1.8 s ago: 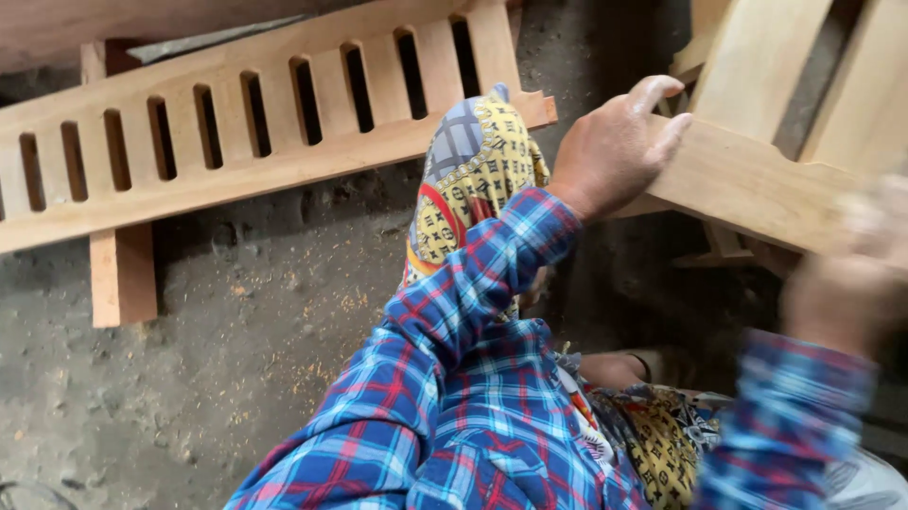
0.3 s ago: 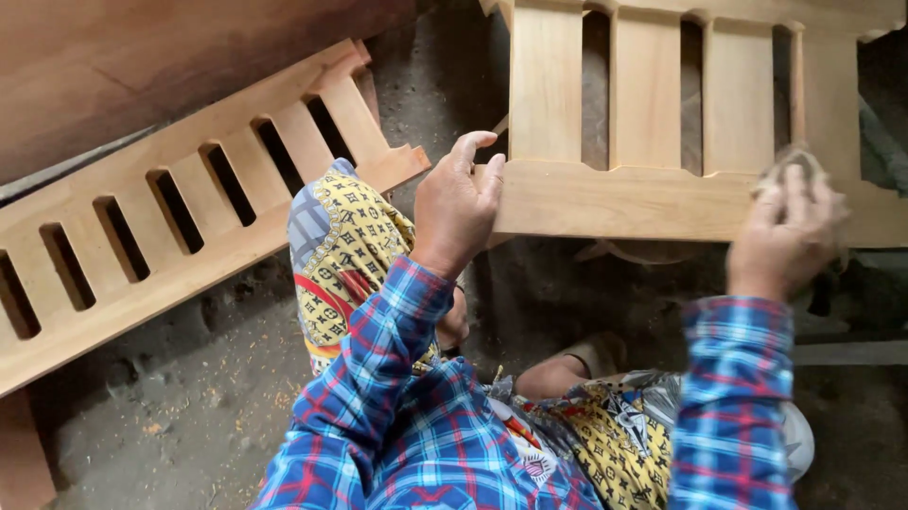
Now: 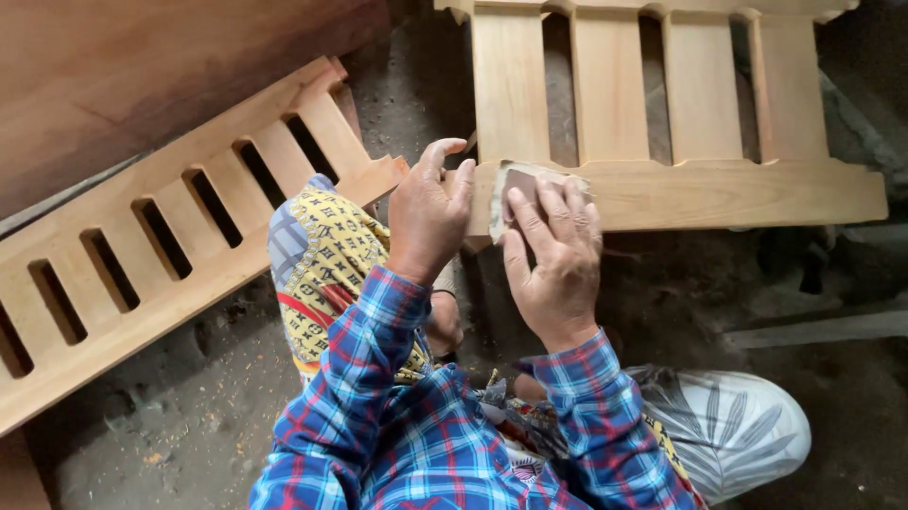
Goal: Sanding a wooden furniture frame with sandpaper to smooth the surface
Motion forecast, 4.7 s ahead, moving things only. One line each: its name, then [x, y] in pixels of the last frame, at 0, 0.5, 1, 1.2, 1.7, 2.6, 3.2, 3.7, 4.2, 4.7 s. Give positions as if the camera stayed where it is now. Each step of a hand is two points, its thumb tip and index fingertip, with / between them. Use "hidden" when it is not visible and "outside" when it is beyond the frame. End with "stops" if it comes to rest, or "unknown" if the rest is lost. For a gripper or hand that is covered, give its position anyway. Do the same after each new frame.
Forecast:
short slatted wooden panel: [655, 92] [650, 89] [657, 85] [653, 83] [664, 88] [662, 91] [666, 101] [642, 114] [650, 111] [635, 105]
reddish sandpaper block: [528, 203] [777, 177] [657, 182] [825, 177] [578, 214] [524, 192] [636, 196] [766, 182] [575, 258] [770, 173]
left hand: [472, 166]/[463, 143] [468, 165]/[461, 145] [474, 168]/[467, 141] [473, 168]/[465, 141] [473, 167]/[466, 141] [456, 153]/[453, 132] [474, 175]/[469, 151] [523, 252]/[507, 212] [501, 238]/[508, 207] [504, 239]/[506, 200]
right hand: [507, 234]/[511, 192] [756, 191]/[774, 164] [620, 190]/[626, 162] [802, 186]/[821, 162] [524, 258]/[530, 221] [489, 226]/[488, 209] [593, 201]/[594, 174] [740, 192]/[759, 164] [530, 291]/[526, 253] [738, 190]/[757, 159]

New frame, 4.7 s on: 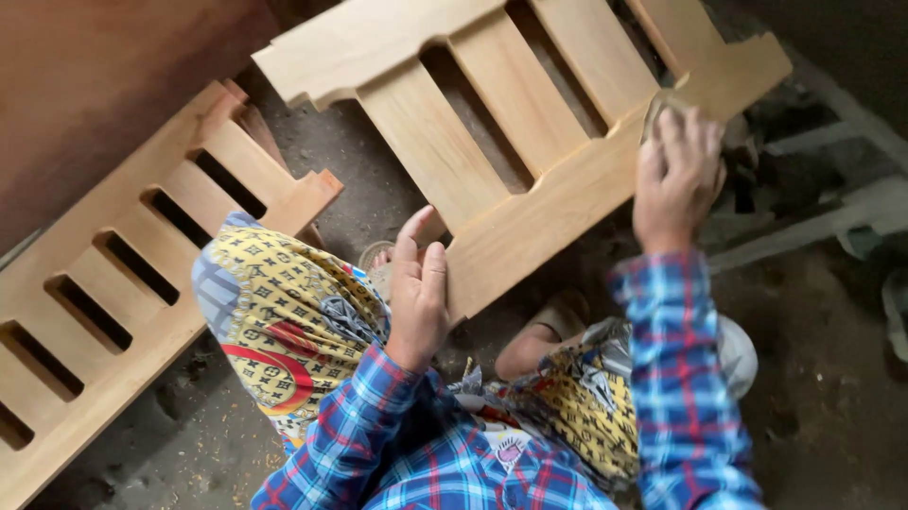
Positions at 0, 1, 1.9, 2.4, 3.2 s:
short slatted wooden panel: [532, 88] [536, 86] [532, 74] [525, 55] outside
reddish sandpaper block: [674, 127] [713, 238] [906, 88] [864, 4] hidden
left hand: [437, 247]/[432, 207] [447, 250]/[441, 223] [442, 262]/[435, 231] [455, 244]/[430, 212] outside
right hand: [653, 145]/[664, 112] [670, 231]/[695, 218] outside [654, 137]/[666, 89] outside

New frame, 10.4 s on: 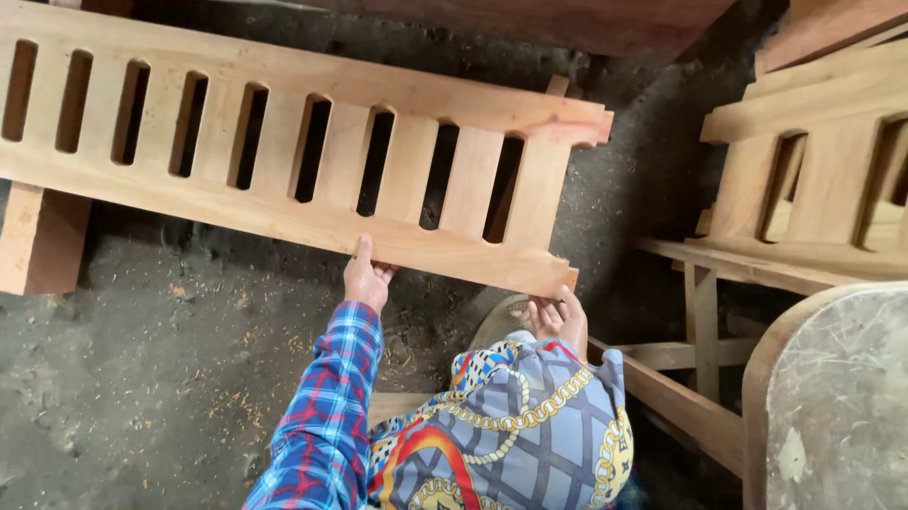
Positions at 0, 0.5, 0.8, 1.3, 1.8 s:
long slatted wooden panel: [135, 113] [116, 112] [109, 118] [96, 127] outside
left hand: [366, 232]/[364, 242] [356, 229]/[355, 236] [365, 230]/[365, 238] [299, 221]/[329, 227] [296, 269]/[331, 253]
right hand: [560, 286]/[559, 301] [567, 272]/[572, 272] [598, 273]/[610, 269] [610, 280]/[613, 277] [689, 364]/[695, 379]

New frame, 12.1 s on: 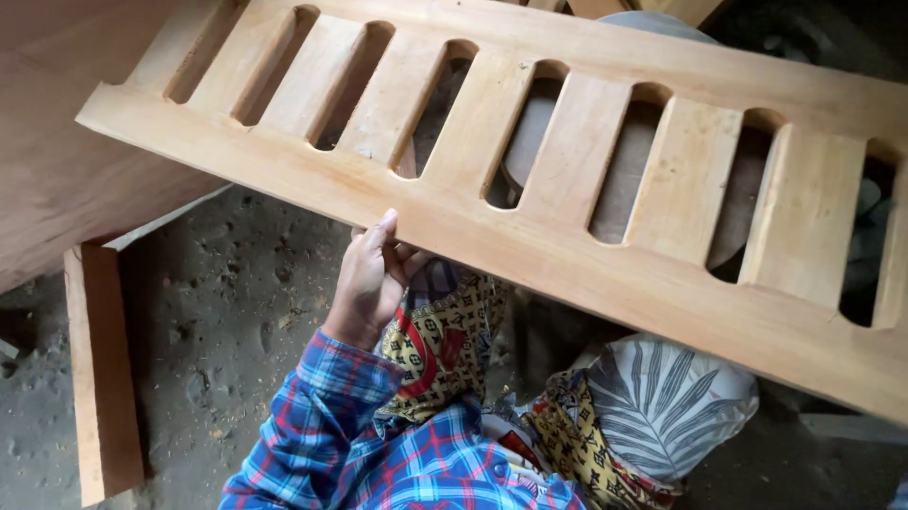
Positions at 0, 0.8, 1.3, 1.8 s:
long slatted wooden panel: [731, 191] [731, 213] [803, 235] [792, 220]
left hand: [394, 211]/[386, 210] [402, 220]/[395, 223] [406, 226]/[399, 214] [406, 216]/[406, 208]

